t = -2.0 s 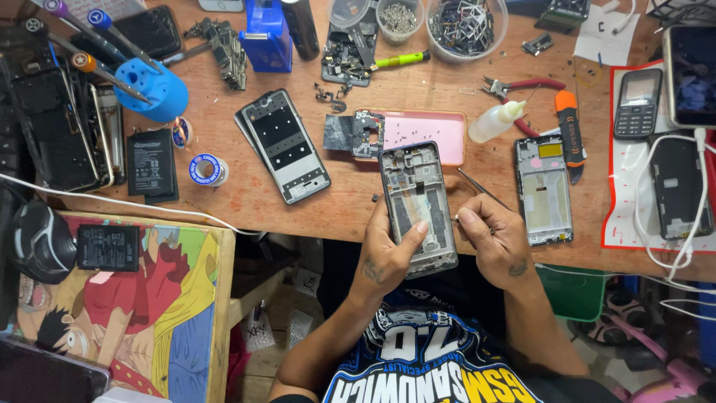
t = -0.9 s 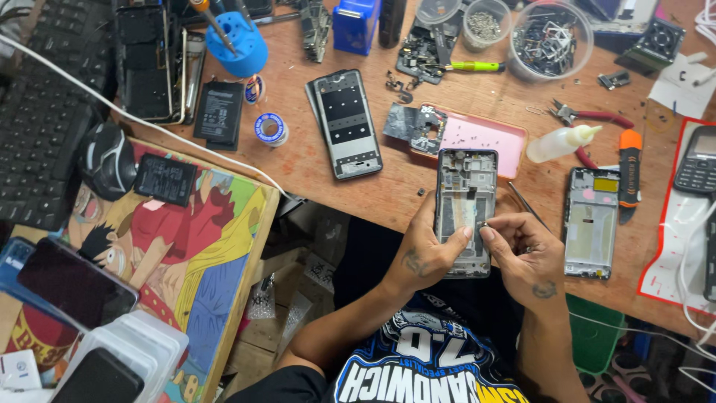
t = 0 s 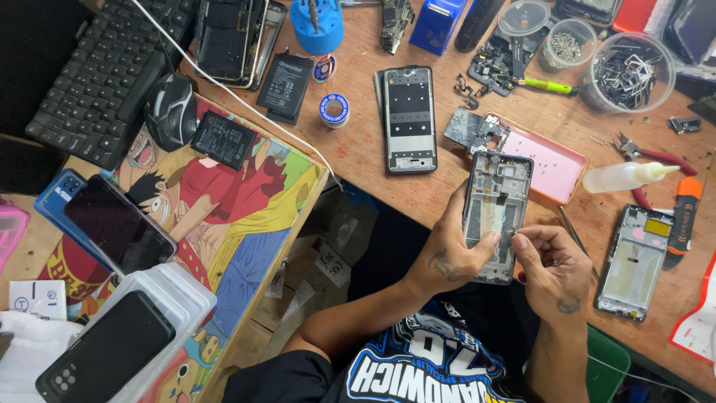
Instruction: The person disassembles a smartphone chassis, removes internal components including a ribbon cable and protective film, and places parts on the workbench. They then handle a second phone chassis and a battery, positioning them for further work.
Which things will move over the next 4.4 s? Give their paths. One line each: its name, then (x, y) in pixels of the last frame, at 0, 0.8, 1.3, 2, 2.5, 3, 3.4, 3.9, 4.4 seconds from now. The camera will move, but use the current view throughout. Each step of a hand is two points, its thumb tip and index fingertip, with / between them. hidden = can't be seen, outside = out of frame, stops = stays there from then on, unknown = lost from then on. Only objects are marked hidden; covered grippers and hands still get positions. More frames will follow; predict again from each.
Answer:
phone chassis with screen and blue rim: (494, 217) (510, 220) (514, 226) (506, 232) (496, 228) (495, 245) (492, 242) (491, 255) (490, 253)
tiny ribbon cable piece: (515, 233) (534, 236) (534, 238) (528, 248) (524, 242) (538, 224) (554, 231) (580, 226) (591, 233)
left hand: (495, 236)/(478, 176) (505, 235)/(482, 162) (511, 245)/(492, 160) (507, 253)/(520, 212) (496, 249)/(502, 240) (490, 263)/(505, 224) (490, 259)/(467, 180) (481, 259)/(477, 201) (479, 251)/(474, 202)
right hand: (519, 238)/(521, 234) (542, 242)/(542, 241) (545, 242)/(541, 242) (536, 253)/(535, 247) (531, 246)/(530, 243) (546, 230)/(548, 228) (563, 236)/(563, 233) (587, 231)/(589, 234) (597, 236)/(602, 238)

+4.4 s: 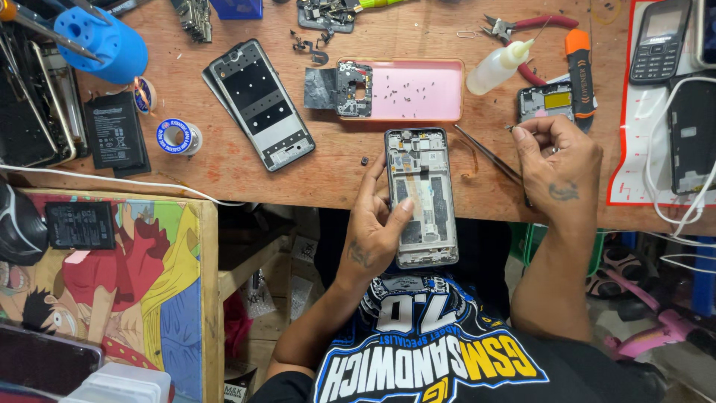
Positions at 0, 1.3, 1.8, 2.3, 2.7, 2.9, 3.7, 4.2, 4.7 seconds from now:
phone chassis with screen and blue rim: (421, 198) (377, 173) (379, 176) (383, 174) (383, 165) (377, 160) (360, 168) (367, 171) (343, 175)
tiny ribbon cable piece: (511, 129) (487, 145) (492, 135) (489, 134) (492, 134) (491, 135) hidden hidden outside
left hand: (407, 202)/(387, 153) (359, 153)/(414, 128) (348, 152)/(409, 139) (361, 154)/(403, 143) (370, 159)/(375, 144) (367, 162)/(365, 144) (353, 170)/(347, 150) (356, 173)/(354, 159) (332, 176)/(329, 155)
right hand: (517, 130)/(524, 129) (495, 145)/(500, 145) (498, 137)/(507, 138) (497, 134)/(505, 133) (501, 134)/(508, 133) (501, 131)/(503, 127) (493, 142)/(494, 124) (484, 130)/(492, 125) outside

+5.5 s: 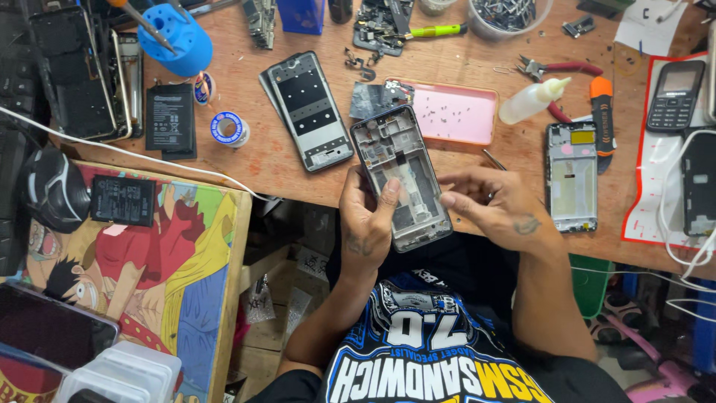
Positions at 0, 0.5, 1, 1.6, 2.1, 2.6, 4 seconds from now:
phone chassis with screen and blue rim: (402, 179) (431, 190) (440, 190) (439, 191) (449, 202) (459, 205) (635, 152)
slim silver metal tool: hidden hidden hidden (547, 176) (528, 152) (544, 155) (544, 155)
left hand: (395, 181)/(392, 165) (414, 199)/(416, 171) (413, 198)/(419, 174) (415, 201)/(419, 176) (432, 215)/(433, 187) (434, 215)/(441, 193) (537, 233)/(541, 192)
right hand: (446, 196)/(442, 183) (466, 216)/(457, 206) (490, 204)/(476, 196) (514, 179)/(531, 157) (522, 169)/(521, 144) (503, 211)/(513, 175) (591, 220)/(615, 187)

